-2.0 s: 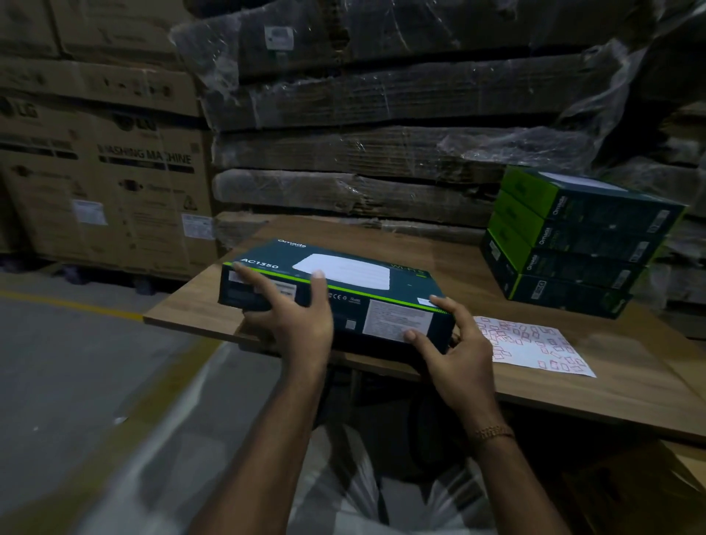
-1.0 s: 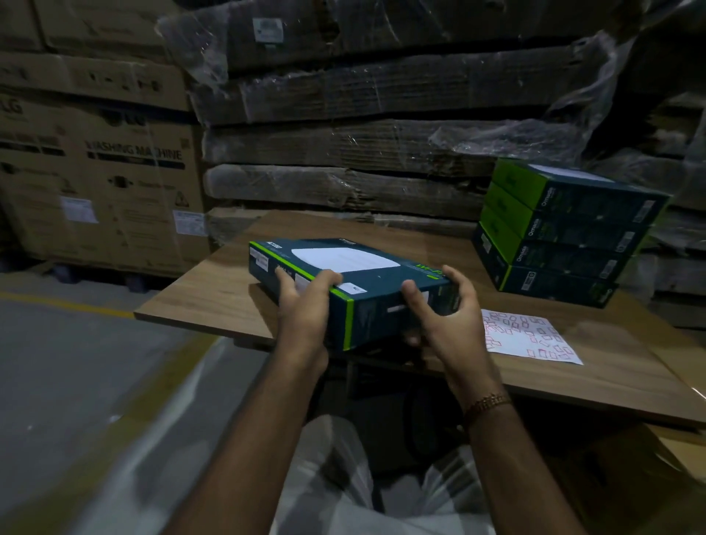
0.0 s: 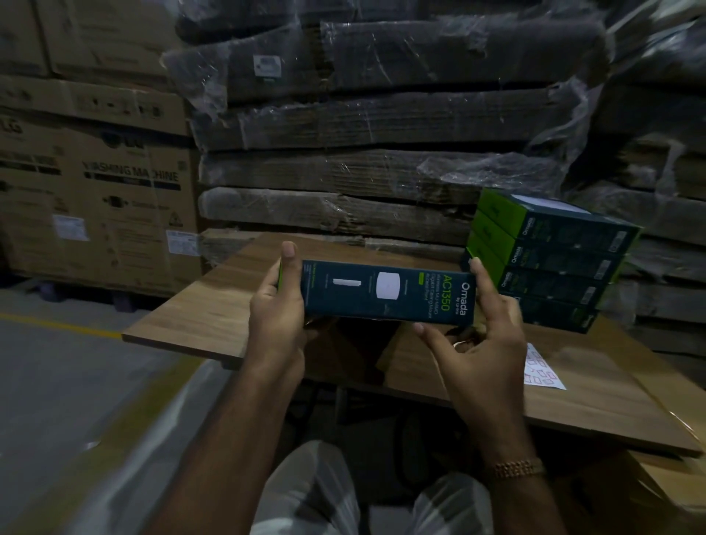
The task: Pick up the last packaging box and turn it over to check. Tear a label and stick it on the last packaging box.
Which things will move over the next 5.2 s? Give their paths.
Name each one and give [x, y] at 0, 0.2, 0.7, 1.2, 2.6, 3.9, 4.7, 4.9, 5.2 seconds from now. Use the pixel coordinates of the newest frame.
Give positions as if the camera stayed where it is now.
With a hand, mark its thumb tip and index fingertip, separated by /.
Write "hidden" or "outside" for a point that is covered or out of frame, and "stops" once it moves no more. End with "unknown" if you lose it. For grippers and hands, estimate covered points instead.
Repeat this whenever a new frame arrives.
dark teal and green Omada box: [386, 293] [390, 293] [371, 292] [366, 280] [389, 308] [382, 301] stops
white sheet of red-bordered labels: [538, 368] [538, 368] [538, 368] [538, 368] [538, 368] [503, 363] stops
left hand: [289, 245]/[300, 250] [297, 243]/[304, 248] [350, 272]/[286, 275] [392, 268]/[331, 217] [366, 351]/[354, 310] [480, 355]/[486, 311] [473, 368]/[476, 312] stops
right hand: [417, 327]/[481, 259] [422, 325]/[480, 263] [406, 332]/[455, 281] [382, 344]/[398, 298] [433, 354]/[446, 344] [530, 376]/[511, 354] [510, 357]/[494, 342] [509, 359]/[489, 346] [504, 355]/[489, 345]

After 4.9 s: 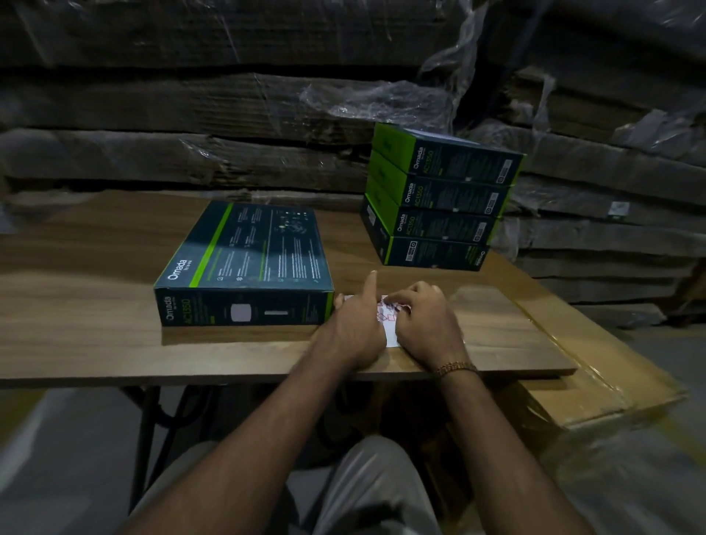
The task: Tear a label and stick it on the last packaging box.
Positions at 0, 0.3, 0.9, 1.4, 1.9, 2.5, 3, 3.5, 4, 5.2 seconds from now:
white sheet of red-bordered labels: [389, 321] [388, 321] [392, 320] [390, 328] [391, 323] [394, 312] [401, 310] [400, 310] [394, 313] [391, 318]
left hand: [369, 323]/[369, 263] [372, 321]/[370, 263] [372, 324]/[369, 263] [381, 332]/[372, 262] [387, 328]/[372, 259] [396, 306]/[383, 272] [394, 283]/[397, 289] [389, 280]/[395, 291] [390, 281]/[396, 296] [392, 283]/[397, 299]
right hand: [407, 309]/[387, 298] [402, 306]/[387, 297] [420, 302]/[413, 284] [407, 303]/[389, 293] [407, 304]/[412, 291] [418, 292]/[440, 273] [438, 295]/[443, 269] [409, 295]/[404, 279] [407, 296]/[404, 286] [407, 298]/[405, 289]

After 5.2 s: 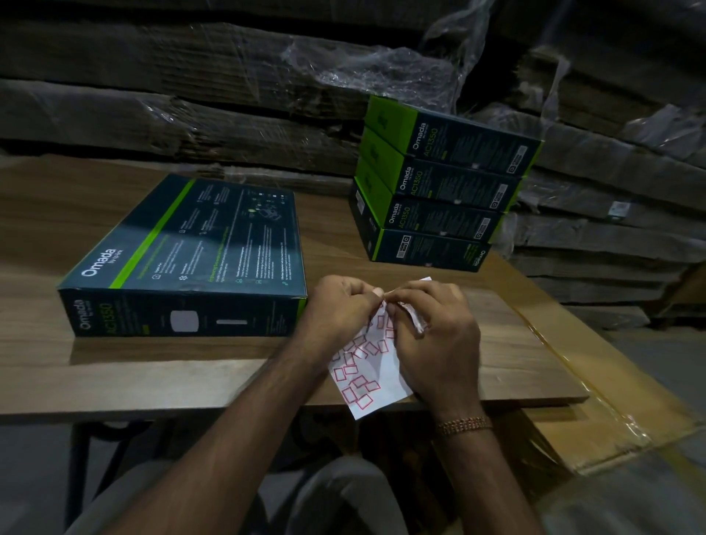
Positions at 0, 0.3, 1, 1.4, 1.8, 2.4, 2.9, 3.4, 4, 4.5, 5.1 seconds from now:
dark teal and green Omada box: [199, 255] [199, 255] [199, 255] [199, 255] [199, 255] [199, 255] [199, 255] [200, 254] [186, 246] stops
small red-bordered label: hidden hidden hidden [397, 304] [399, 303] [406, 302] [402, 296] [280, 283] [192, 283] [180, 290] [186, 290]
left hand: [379, 288]/[384, 308] [381, 288]/[384, 307] [378, 286]/[382, 306] [377, 286]/[379, 305] [377, 287]/[379, 307] [377, 285]/[372, 278] [223, 287]/[230, 258] [163, 277]/[182, 248] [135, 287]/[158, 236] [128, 284]/[132, 218] [135, 279]/[132, 220]
right hand: [396, 307]/[394, 296] [399, 302]/[396, 292] [402, 303]/[397, 298] [402, 302]/[398, 295] [403, 301]/[400, 297] [416, 301]/[410, 305] [408, 298]/[408, 294] [288, 284]/[287, 267] [196, 277]/[189, 281] [181, 280]/[172, 281] [181, 282]/[178, 264]

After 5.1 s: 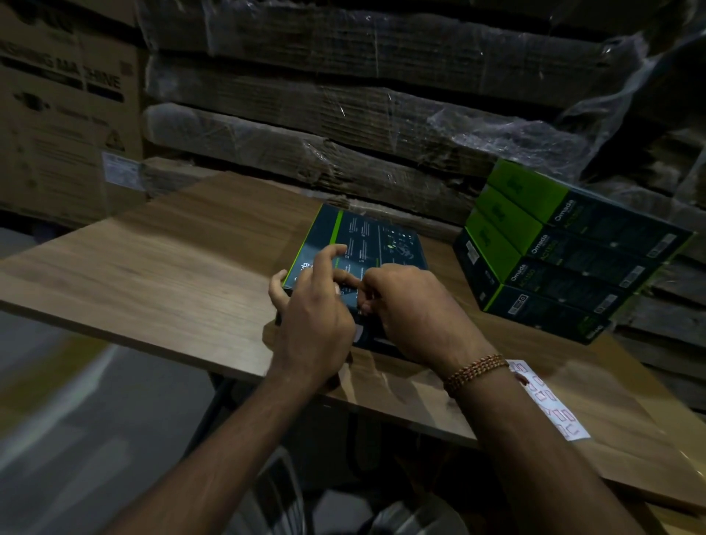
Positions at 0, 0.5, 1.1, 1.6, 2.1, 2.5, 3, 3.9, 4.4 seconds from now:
left hand: [328, 291]/[339, 247] [368, 318]/[346, 242] [359, 309]/[344, 243] [359, 310]/[343, 244] [361, 309]/[353, 238] [359, 312]/[353, 237] [360, 309]/[341, 241] [350, 323]/[340, 243] [348, 326]/[342, 244]
right hand: [362, 301]/[360, 286] [361, 303]/[361, 295] [362, 301]/[360, 299] [362, 303]/[364, 275] [372, 303]/[377, 289] [377, 315]/[365, 305] [367, 306]/[365, 296] stops

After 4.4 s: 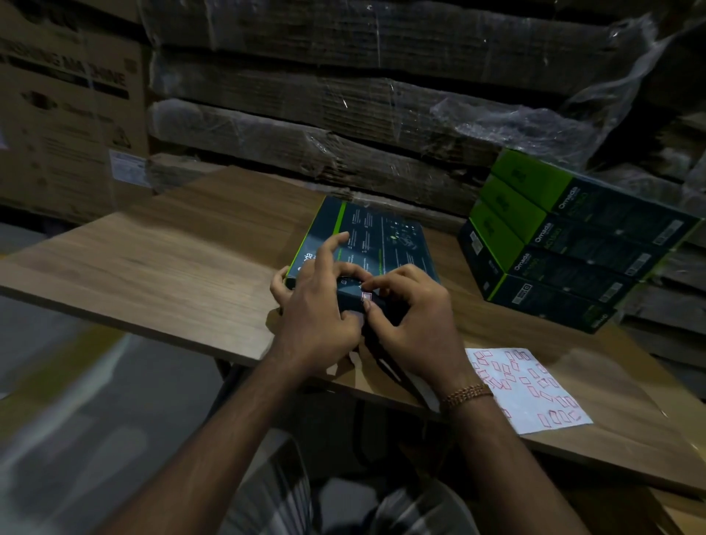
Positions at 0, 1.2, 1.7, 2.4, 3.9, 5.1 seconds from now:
left hand: [351, 314]/[343, 234] [357, 303]/[348, 235] [370, 299]/[342, 234] [366, 298]/[342, 234] [360, 308]/[345, 235] [368, 310]/[346, 234]
right hand: [369, 299]/[369, 285] [390, 303]/[375, 282] [388, 309]/[368, 290] [386, 307]/[368, 294] [366, 302]/[376, 290] [384, 296]/[378, 276]

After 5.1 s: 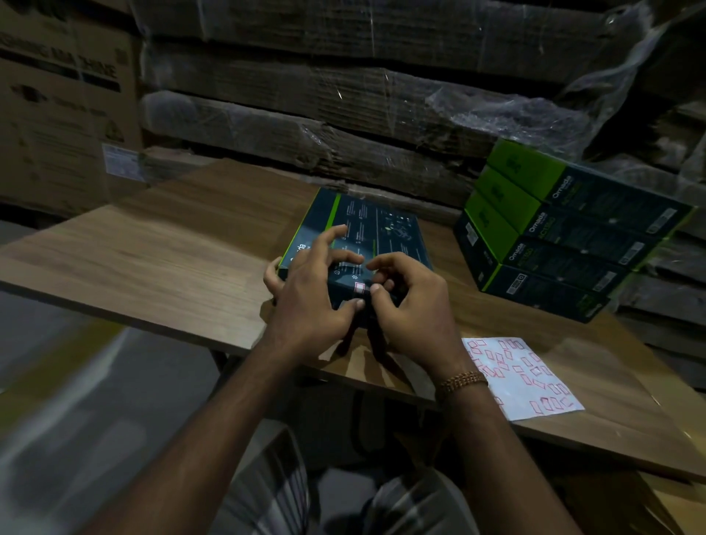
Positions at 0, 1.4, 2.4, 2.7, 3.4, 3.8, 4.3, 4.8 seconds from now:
dark teal and green Omada box: [357, 256] [356, 257] [335, 261] [324, 265] [318, 258] [312, 253] [329, 256] [335, 261]
left hand: [362, 300]/[339, 225] [346, 298]/[339, 225] [307, 271]/[226, 233] [226, 245]/[177, 209] [294, 248]/[163, 232] [295, 236]/[202, 218] [298, 229]/[271, 218] [282, 220]/[272, 216]
right hand: [377, 286]/[371, 266] [399, 290]/[413, 280] [381, 299]/[418, 257] [407, 283]/[457, 263] [368, 305]/[407, 287] [341, 335]/[378, 294] [379, 304]/[397, 280] [379, 298]/[402, 274]

